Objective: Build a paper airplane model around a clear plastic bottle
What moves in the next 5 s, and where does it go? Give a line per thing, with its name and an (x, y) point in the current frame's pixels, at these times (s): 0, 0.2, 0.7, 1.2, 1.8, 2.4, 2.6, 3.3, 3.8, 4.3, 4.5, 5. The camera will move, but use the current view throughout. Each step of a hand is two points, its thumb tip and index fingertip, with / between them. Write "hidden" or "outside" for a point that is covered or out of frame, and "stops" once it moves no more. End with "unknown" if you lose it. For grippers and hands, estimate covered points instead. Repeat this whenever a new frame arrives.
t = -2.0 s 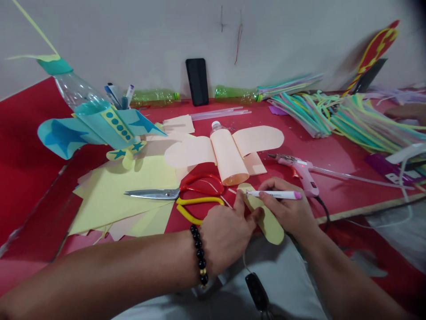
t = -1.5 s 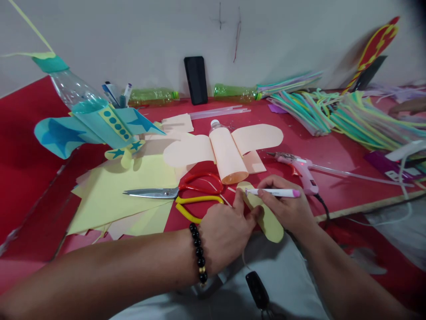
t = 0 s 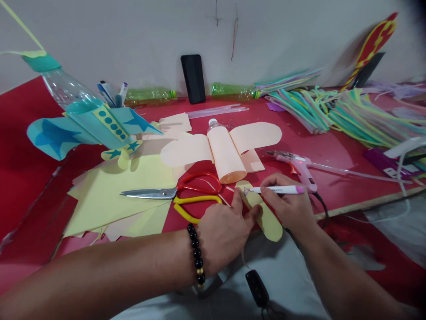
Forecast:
white marker with pink end: (276, 189) (276, 189) (280, 192) (272, 192) (269, 195) (278, 192) (281, 191) (277, 193) (280, 191) (277, 193) (275, 192) (273, 191)
right hand: (264, 188)/(265, 192) (264, 187)/(263, 190) (267, 190)/(268, 195) (259, 190)/(258, 193) (257, 193)/(256, 195) (265, 192)/(266, 196) (267, 191)/(267, 195) (265, 192)/(265, 196) (265, 189)/(265, 193) (263, 190)/(263, 195) (262, 191)/(261, 193) (261, 191)/(260, 194)

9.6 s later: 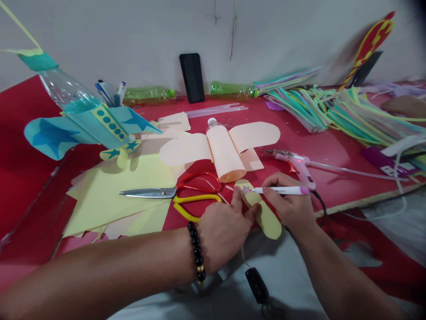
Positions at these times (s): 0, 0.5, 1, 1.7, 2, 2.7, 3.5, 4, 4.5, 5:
white marker with pink end: (280, 190) (281, 191) (279, 191) (274, 190) (274, 191) (276, 192) (271, 192) (270, 194) (275, 192) (300, 226)
right hand: (266, 187)/(267, 193) (267, 189)/(266, 193) (266, 189)/(266, 194) (262, 189)/(261, 192) (262, 189)/(261, 192) (263, 191)/(262, 193) (260, 193)/(258, 193) (259, 194)/(256, 194) (262, 189)/(260, 192) (274, 241)/(280, 216)

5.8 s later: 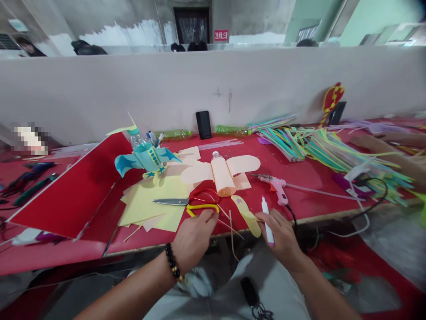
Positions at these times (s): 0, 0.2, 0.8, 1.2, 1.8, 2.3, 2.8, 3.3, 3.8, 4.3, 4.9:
white marker with pink end: (268, 221) (266, 218) (266, 216) (274, 225) (266, 211) (268, 204) (262, 202) stops
rounded yellow paper cutout: (247, 215) (246, 215) (248, 216) (246, 221) (247, 228) (252, 222) stops
left hand: (207, 225)/(218, 214) (182, 208)/(194, 202) (219, 222)/(215, 217) (235, 223)/(236, 224) (242, 210)/(239, 203) (247, 227)/(247, 216) (242, 228)/(248, 213) stops
right hand: (262, 223)/(255, 217) (261, 222)/(253, 214) (258, 221)/(253, 208) (260, 231)/(261, 216) (252, 215)/(258, 207) (258, 202)/(258, 197) (252, 201)/(252, 203) (250, 201)/(250, 202) (250, 201)/(250, 202) (250, 205)/(249, 206) (251, 202)/(251, 204)

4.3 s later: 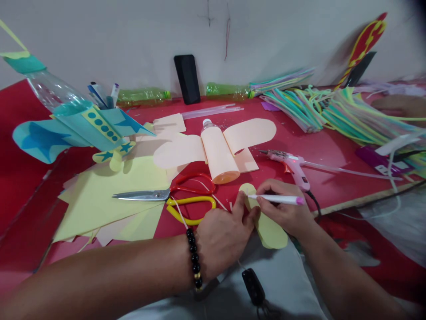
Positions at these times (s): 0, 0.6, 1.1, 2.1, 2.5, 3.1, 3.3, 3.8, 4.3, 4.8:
right hand: (261, 197)/(260, 199) (262, 192)/(262, 195) (261, 191)/(262, 194) (262, 190)/(262, 194) (264, 193)/(265, 197) (259, 195)/(259, 198) (258, 194)/(258, 198) (261, 191)/(262, 195) stops

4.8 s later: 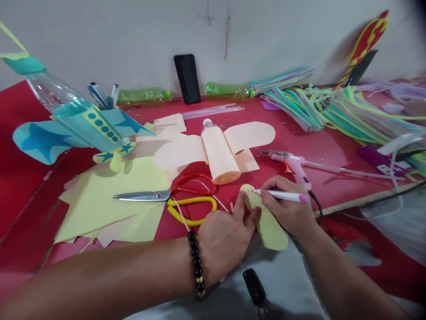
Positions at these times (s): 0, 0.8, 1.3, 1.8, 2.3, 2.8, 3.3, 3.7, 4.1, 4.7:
left hand: (247, 227)/(258, 206) (253, 229)/(259, 206) (256, 229)/(259, 206) (257, 228)/(258, 203) (255, 226)/(258, 202) (256, 227)/(259, 201) (253, 226)/(257, 201) (254, 226)/(256, 202) (256, 228)/(257, 203) (256, 230)/(257, 203)
right hand: (265, 190)/(266, 196) (264, 191)/(265, 196) (265, 190)/(266, 194) (265, 189)/(265, 193) (263, 192)/(264, 197) (262, 196)/(262, 199) (260, 196)/(260, 200) (259, 196)/(258, 199) (266, 195)/(268, 200) (266, 196)/(266, 200)

